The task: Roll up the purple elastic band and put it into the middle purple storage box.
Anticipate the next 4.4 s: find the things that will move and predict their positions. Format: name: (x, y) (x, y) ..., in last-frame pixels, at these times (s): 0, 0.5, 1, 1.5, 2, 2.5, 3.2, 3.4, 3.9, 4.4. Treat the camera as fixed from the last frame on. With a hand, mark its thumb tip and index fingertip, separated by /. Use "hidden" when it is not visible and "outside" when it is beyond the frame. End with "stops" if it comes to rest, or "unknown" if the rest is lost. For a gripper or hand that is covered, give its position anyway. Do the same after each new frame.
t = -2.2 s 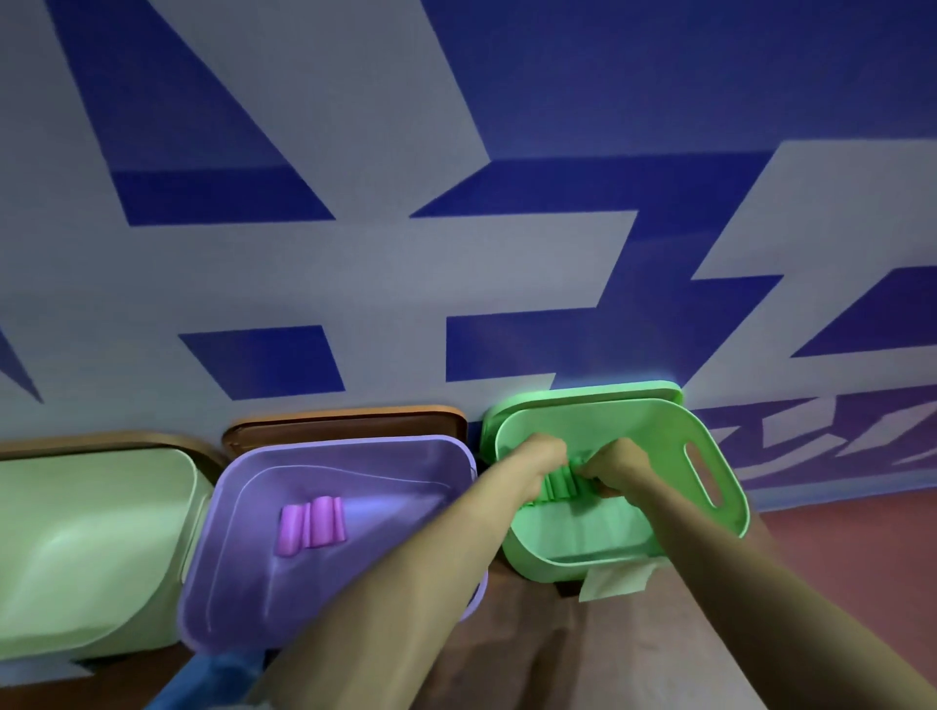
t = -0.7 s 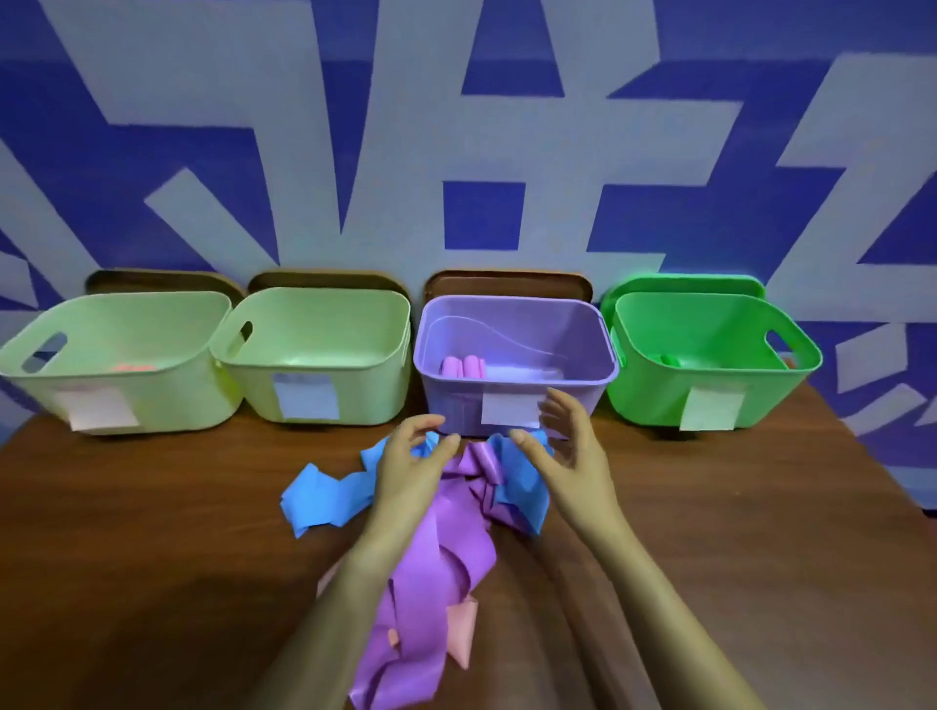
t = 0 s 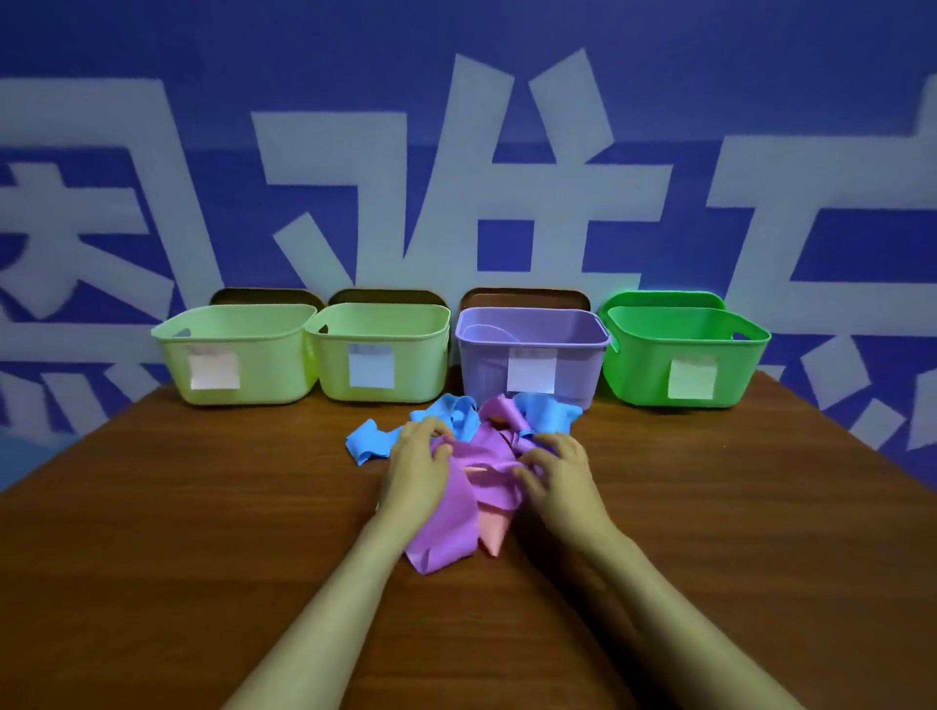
purple elastic band: (460, 498) (515, 444) (526, 430) (528, 420) (534, 405) (527, 404) (575, 435) (592, 423) (542, 530) (543, 541)
left hand: (443, 447)/(452, 441) (465, 361)/(479, 345) (498, 339)/(508, 330) (510, 333)/(530, 323) (530, 291)/(544, 276) (557, 315)/(558, 302) (569, 405)/(576, 394) (585, 438)/(599, 417) (534, 533)/(513, 544) (549, 463)/(528, 446)
right hand: (513, 465)/(515, 472) (585, 349)/(596, 323) (525, 427)/(537, 381) (539, 322)/(542, 315) (533, 264)/(546, 265) (551, 259)/(551, 257) (576, 287)/(582, 285) (593, 271)/(602, 268) (540, 449)/(545, 450) (553, 440)/(553, 439)

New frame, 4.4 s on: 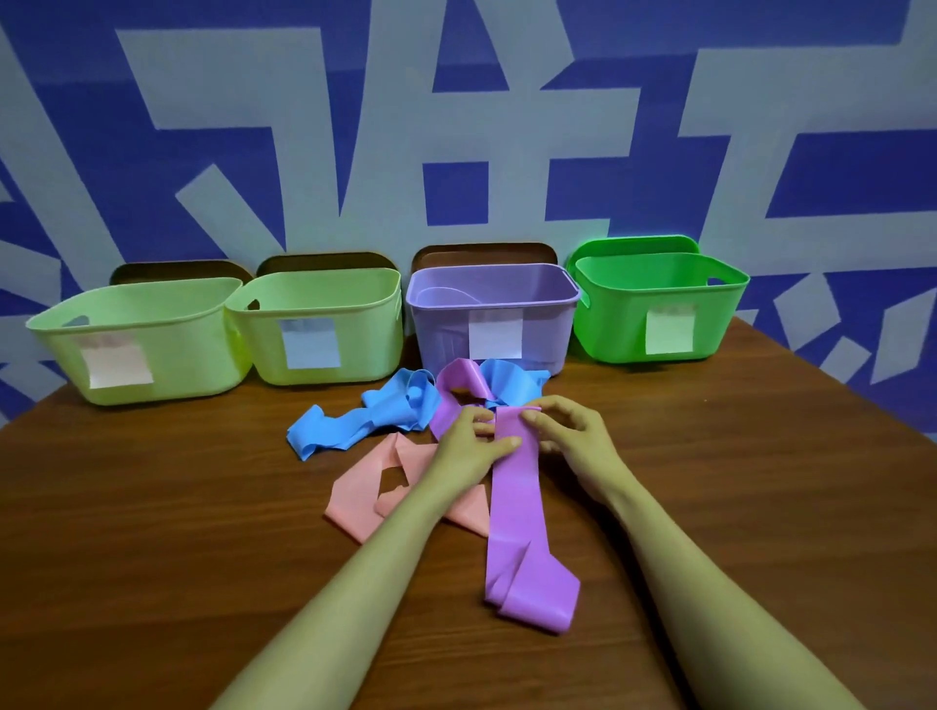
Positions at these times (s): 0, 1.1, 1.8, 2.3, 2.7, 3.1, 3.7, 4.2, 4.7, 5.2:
purple elastic band: (520, 527) (591, 615) (536, 580) (534, 565) (536, 566) (536, 568) (539, 571) (538, 567) stops
left hand: (521, 441)/(498, 423) (581, 571)/(582, 534) (503, 444)/(498, 444) (502, 431)/(505, 428) (501, 432)/(503, 427) (500, 435)/(503, 426) (505, 438)/(506, 431) (499, 434)/(504, 431) (504, 434)/(506, 430) (513, 447)/(513, 432)
right hand: (524, 415)/(523, 414) (532, 280)/(533, 273) (511, 440)/(511, 442) (517, 437)/(511, 434) (510, 436)/(506, 428) (516, 427)/(510, 438) (516, 443)/(513, 430) (514, 439)/(508, 430) (517, 435)/(515, 436) (521, 446)/(524, 431)

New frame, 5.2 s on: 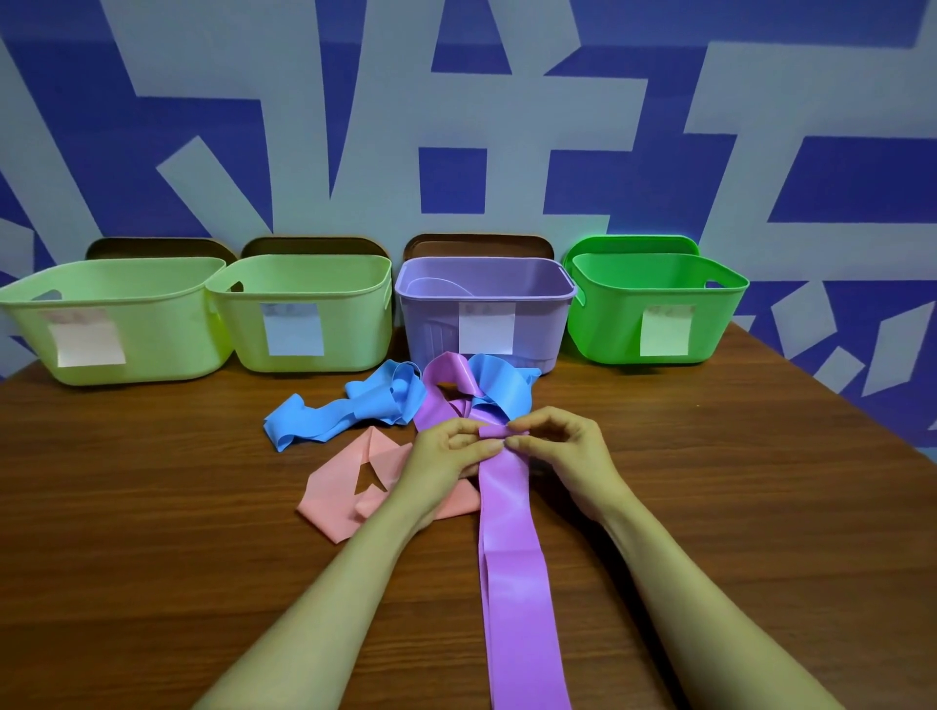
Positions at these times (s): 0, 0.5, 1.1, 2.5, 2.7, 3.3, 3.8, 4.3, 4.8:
purple elastic band: (515, 565) (511, 558) (510, 556) (513, 551) (512, 550) (514, 547) (516, 543) (515, 528) (509, 527)
right hand: (506, 445)/(510, 429) (517, 429)/(521, 416) (516, 437)/(519, 424) (506, 440)/(509, 422) (505, 429)/(498, 434) (514, 429)/(510, 418) (507, 450)/(507, 427) (518, 420)/(512, 422) (509, 450)/(512, 430)

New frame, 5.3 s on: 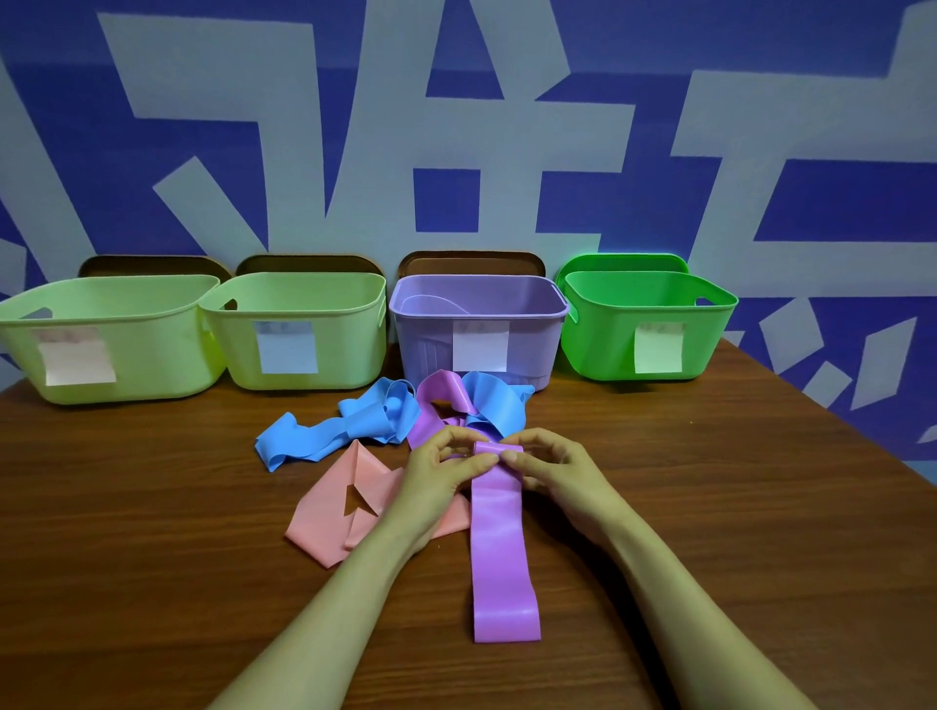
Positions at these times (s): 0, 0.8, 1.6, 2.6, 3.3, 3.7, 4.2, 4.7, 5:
purple elastic band: (501, 539) (509, 523) (503, 505) (505, 487) (498, 476) (503, 467) (501, 464) stops
right hand: (500, 457)/(496, 449) (509, 466)/(509, 448) (505, 455)/(507, 441) (508, 446)/(506, 436) (503, 450)/(505, 430) (511, 443)/(505, 442) (507, 471)/(502, 441) (509, 443)/(501, 449) (505, 454)/(509, 430)

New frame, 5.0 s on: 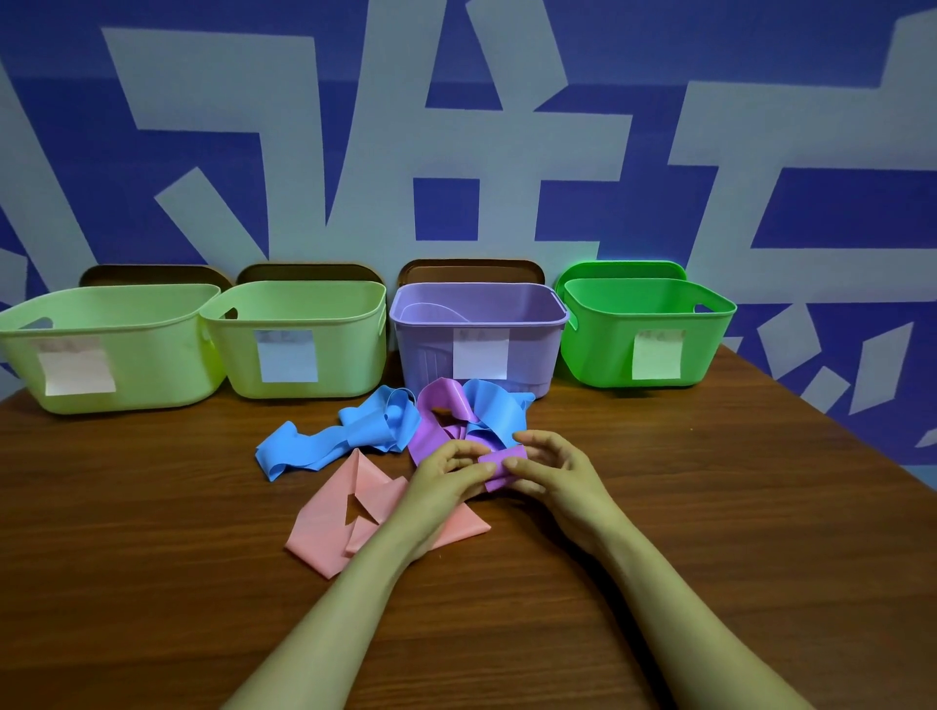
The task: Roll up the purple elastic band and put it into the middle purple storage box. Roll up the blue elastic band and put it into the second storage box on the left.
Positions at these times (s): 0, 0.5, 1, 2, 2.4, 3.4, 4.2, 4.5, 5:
purple elastic band: (502, 467) (501, 463) (511, 344) (471, 322) (461, 349) (464, 337) (464, 337) hidden hidden
purple elastic band: (441, 414) (441, 414) (441, 414) (441, 414) (441, 414) (441, 414) (441, 414) (441, 414) (466, 455)
left hand: (493, 463)/(493, 453) (494, 475)/(489, 456) (507, 387)/(492, 361) (449, 320)/(457, 309) (439, 338)/(444, 352) (445, 290)/(452, 293) (458, 395)/(458, 375) (468, 471)/(459, 442) (500, 493)/(453, 398)
right hand: (506, 462)/(510, 438) (502, 465)/(502, 455) (510, 368)/(513, 345) (468, 336)/(476, 334) (456, 353)/(470, 366) (481, 288)/(490, 284) (501, 366)/(520, 338) (491, 439)/(496, 425) (521, 408)/(524, 410)

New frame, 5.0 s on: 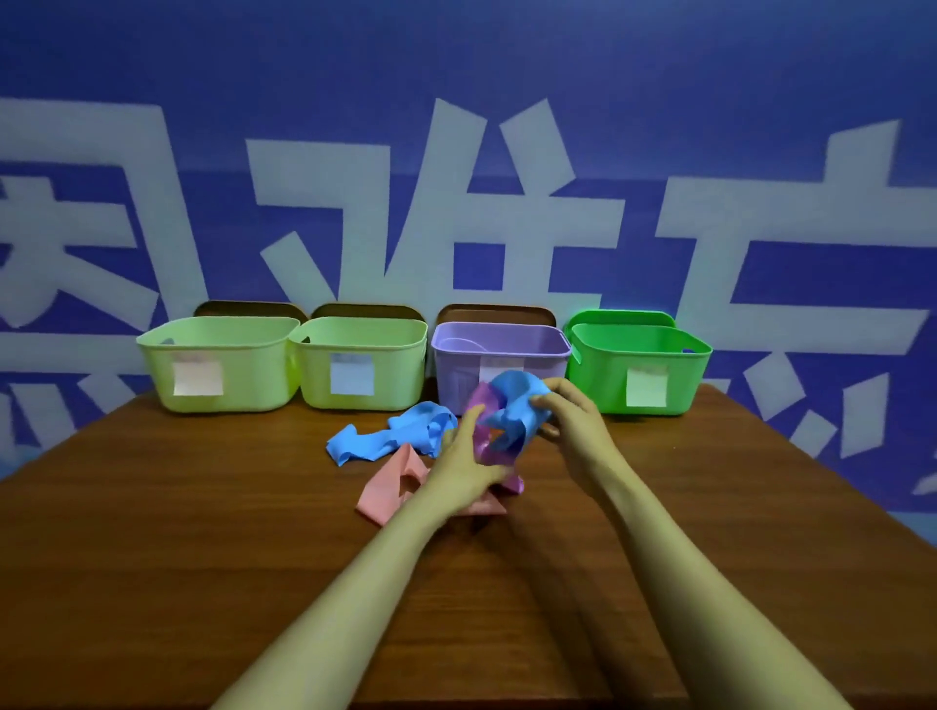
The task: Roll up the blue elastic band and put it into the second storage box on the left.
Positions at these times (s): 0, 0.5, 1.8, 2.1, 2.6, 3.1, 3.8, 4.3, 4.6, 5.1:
blue elastic band: (515, 408) (561, 391) (538, 404) (541, 408) (532, 407) (530, 393) (552, 417) (491, 585) (497, 587) (496, 566)
purple elastic band: (490, 445) (507, 480) (501, 454) stops
left hand: (515, 467)/(483, 400) (500, 404)/(490, 400) (489, 362)/(493, 369) (524, 421)/(524, 391) (512, 320)/(528, 315) (545, 305)/(543, 296) (552, 411)/(561, 412) (492, 458)/(471, 459) (483, 462)/(480, 458) (488, 445)/(488, 442)
right hand: (532, 405)/(534, 403) (572, 349)/(567, 340) (573, 303)/(573, 305) (558, 329)/(564, 329) (537, 326)/(538, 323) (547, 279)/(542, 284) (572, 292)/(572, 297) (503, 461)/(508, 463) (495, 457)/(499, 460) (502, 443)/(498, 435)

